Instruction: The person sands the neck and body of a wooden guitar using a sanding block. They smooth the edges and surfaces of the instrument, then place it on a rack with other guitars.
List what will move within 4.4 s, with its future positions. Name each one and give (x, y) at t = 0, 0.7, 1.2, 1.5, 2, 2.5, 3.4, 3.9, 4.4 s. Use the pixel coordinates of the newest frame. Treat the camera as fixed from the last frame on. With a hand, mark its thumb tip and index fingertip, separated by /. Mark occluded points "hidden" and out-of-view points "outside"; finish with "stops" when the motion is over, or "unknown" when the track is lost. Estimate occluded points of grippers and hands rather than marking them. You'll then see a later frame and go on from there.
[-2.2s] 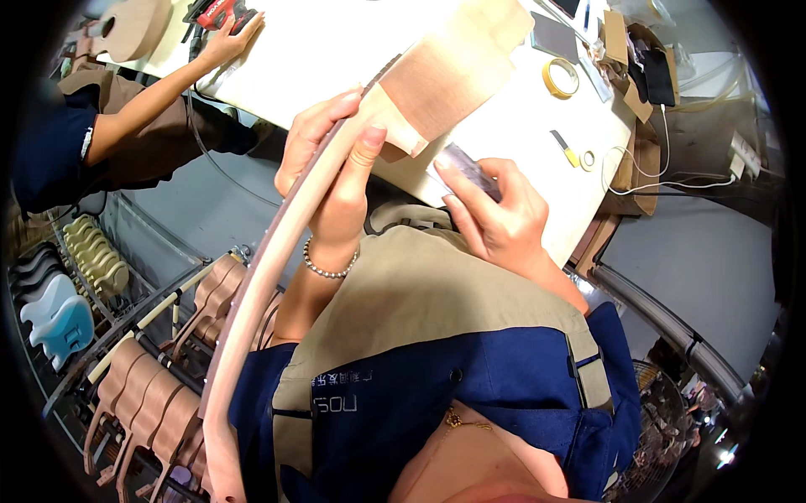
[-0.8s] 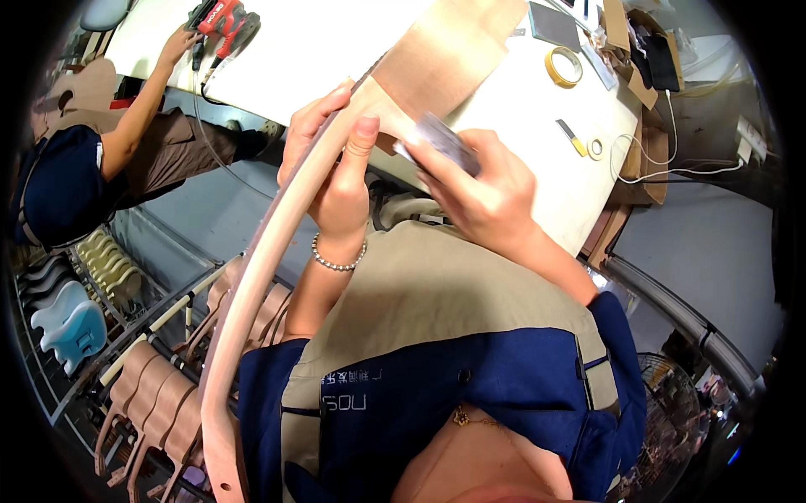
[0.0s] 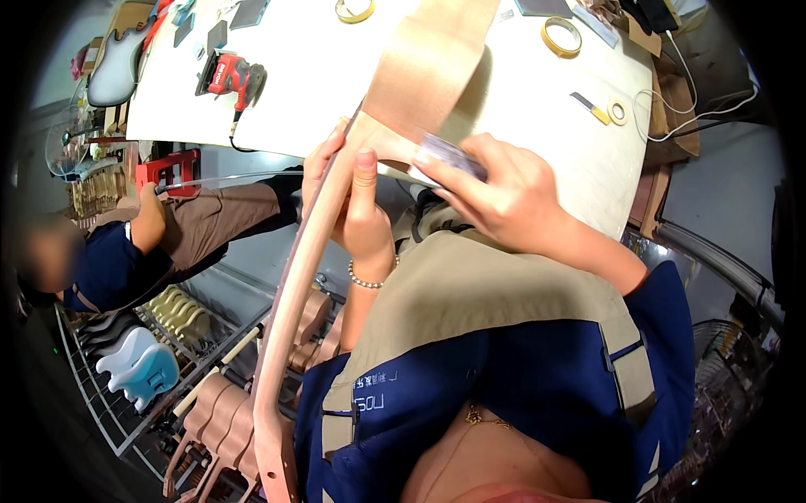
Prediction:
small unfinished wooden guitar: (397, 98) (399, 99) (412, 110) (398, 105) (386, 105) (394, 103) (404, 110) (392, 105) (395, 109)
grey sanding block: (447, 158) (441, 181) (431, 162) (503, 176) (487, 153) (537, 155) (450, 174) (440, 165) (477, 180)
left hand: (361, 144)/(335, 132) (364, 143)/(337, 130) (378, 145)/(343, 127) (365, 137)/(338, 122) (347, 144)/(317, 130) (357, 143)/(329, 127) (379, 147)/(349, 133) (365, 141)/(337, 130) (374, 146)/(344, 133)
right hand: (450, 187)/(426, 158) (452, 198)/(433, 168) (448, 183)/(430, 165) (510, 168)/(490, 179) (539, 131)/(476, 142) (529, 143)/(503, 118) (450, 185)/(430, 157) (447, 174)/(426, 147) (473, 187)/(452, 160)

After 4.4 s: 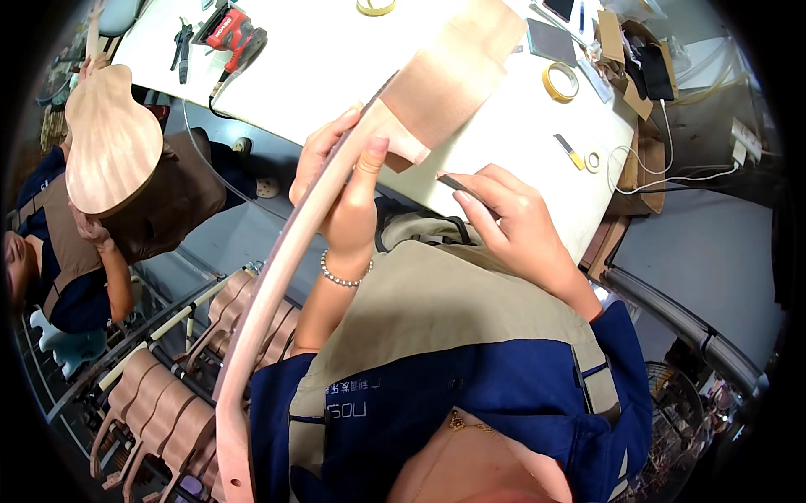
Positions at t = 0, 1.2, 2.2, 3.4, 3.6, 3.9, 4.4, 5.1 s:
small unfinished wooden guitar: (411, 106) (408, 100) (363, 106) (388, 106) (381, 127) (372, 123) (380, 111) (376, 109)
grey sanding block: (466, 194) (418, 164) (479, 161) (510, 119) (486, 125) (448, 111) (422, 112) (477, 99)
left hand: (379, 136)/(351, 115) (381, 119)/(356, 100) (322, 6)/(320, 2) (439, 25)/(418, 14) (424, 56)/(405, 56) (417, 56)/(405, 69) (420, 56)/(406, 76) (412, 59)/(399, 78)
right hand: (460, 200)/(447, 169) (443, 186)/(415, 154) (470, 173)/(470, 132) (514, 127)/(504, 109) (490, 128)/(480, 116) (450, 110)/(438, 107) (420, 115)/(412, 100) (559, 150)/(571, 144)

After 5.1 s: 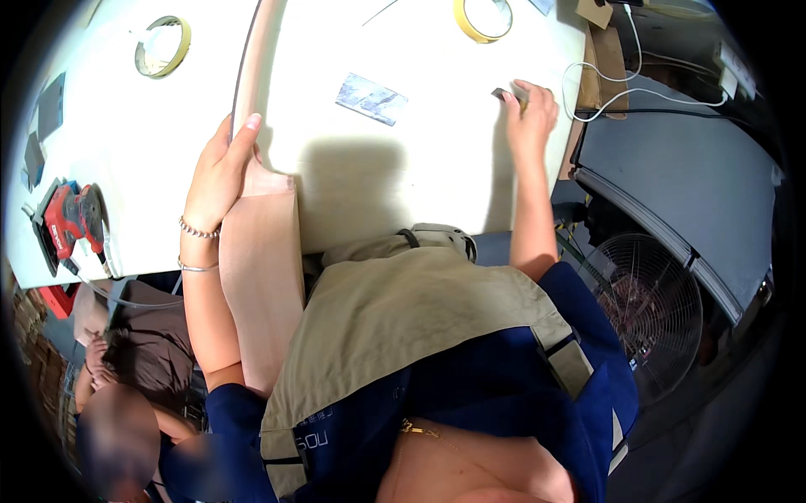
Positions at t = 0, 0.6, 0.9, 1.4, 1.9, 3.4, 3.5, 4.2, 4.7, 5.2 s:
blade with yellow taped handle: (506, 96) (304, 173) (288, 172) hidden hidden hidden hidden hidden hidden hidden
left hand: (255, 116)/(257, 141) (258, 117)/(259, 137) (253, 119)/(257, 140) (252, 121)/(256, 142) (253, 121)/(259, 142) (258, 122)/(267, 130) (258, 122)/(266, 130) (261, 119)/(266, 126) (263, 119)/(266, 116) (264, 119)/(265, 112)
right hand: (497, 97)/(511, 85) (319, 175)/(309, 170) (299, 159)/(289, 163) (293, 162)/(286, 168) (305, 164)/(298, 168) (317, 160)/(306, 171) (321, 160)/(309, 171) (310, 164)/(303, 175) (322, 164)/(306, 174) (320, 171)/(308, 178)

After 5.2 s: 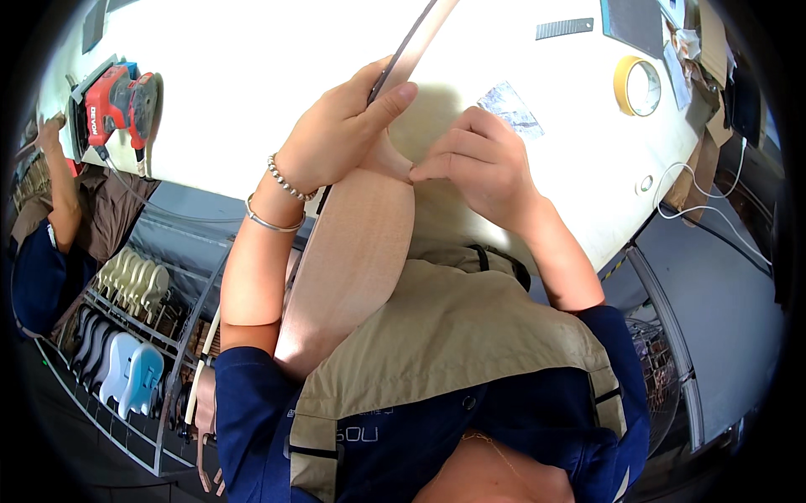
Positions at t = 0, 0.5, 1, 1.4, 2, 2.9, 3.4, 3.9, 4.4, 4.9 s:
right hand: (443, 167)/(430, 171) (451, 174)/(438, 177) (440, 169)/(429, 169) (443, 179)/(427, 172) (442, 186)/(427, 176) (442, 178)/(433, 169) (440, 186)/(429, 174) (439, 167)/(433, 161) (439, 170)/(433, 165) (437, 175)/(429, 169)

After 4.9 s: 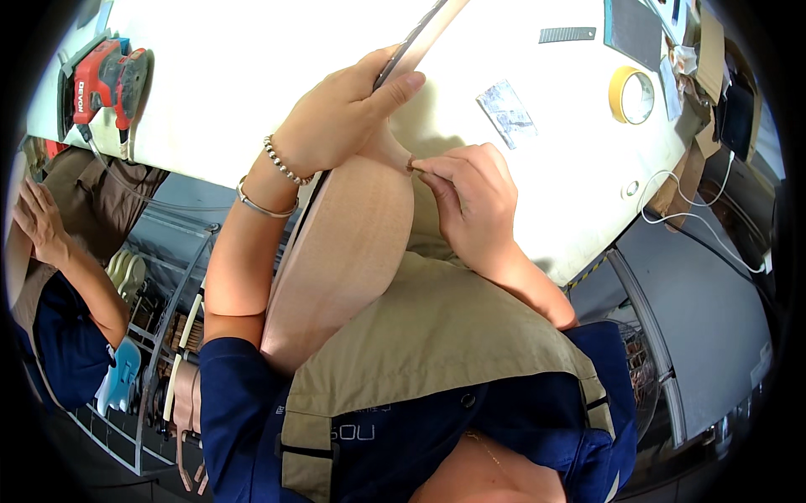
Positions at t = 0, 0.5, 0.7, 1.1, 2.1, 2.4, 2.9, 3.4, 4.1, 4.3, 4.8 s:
small unfinished wooden guitar: (366, 189) (366, 188) (365, 185) (363, 188) (361, 184) (362, 182) (358, 181) (354, 174) (355, 180) (361, 182) (361, 179)
grey sanding block: (506, 113) (506, 113) (506, 113) (498, 113) (429, 148) (452, 122) (448, 104) (427, 113) (425, 168) (420, 154) (412, 143)
blade with yellow taped handle: (423, 171) (517, 146) (554, 138) (601, 130) stops
left hand: (417, 77)/(405, 63) (417, 77)/(405, 64) (414, 76)/(404, 71) (418, 76)/(408, 78) (414, 76)/(403, 82) (417, 72)/(402, 83) (414, 77)/(398, 86) (406, 67)/(393, 80) (408, 72)/(394, 82) (416, 75)/(404, 79) (414, 71)/(401, 74)
right hand: (432, 168)/(426, 161) (434, 177)/(424, 167) (523, 142)/(525, 129) (483, 126)/(509, 107) (393, 157)/(424, 134) (415, 122)/(445, 108) (408, 117)/(436, 104) (406, 123)/(424, 109) (412, 172)/(408, 154) (425, 174)/(415, 157) (422, 172)/(410, 154)

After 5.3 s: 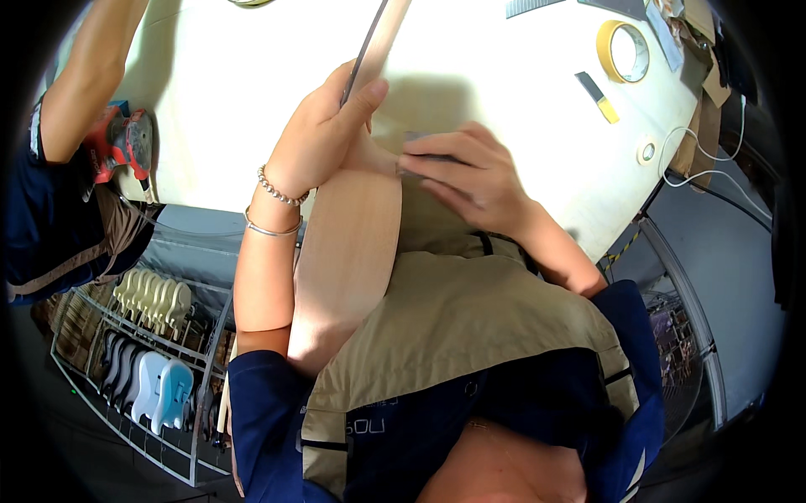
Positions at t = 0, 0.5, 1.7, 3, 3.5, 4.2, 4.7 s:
grey sanding block: (428, 151) (452, 156) (413, 152) (419, 147) (430, 150) (425, 143) (434, 161)
right hand: (430, 179)/(414, 161) (448, 181)/(429, 166) (429, 177)/(395, 168) (429, 176)/(395, 154) (436, 179)/(407, 157) (432, 178)/(403, 153) (440, 188)/(402, 157)

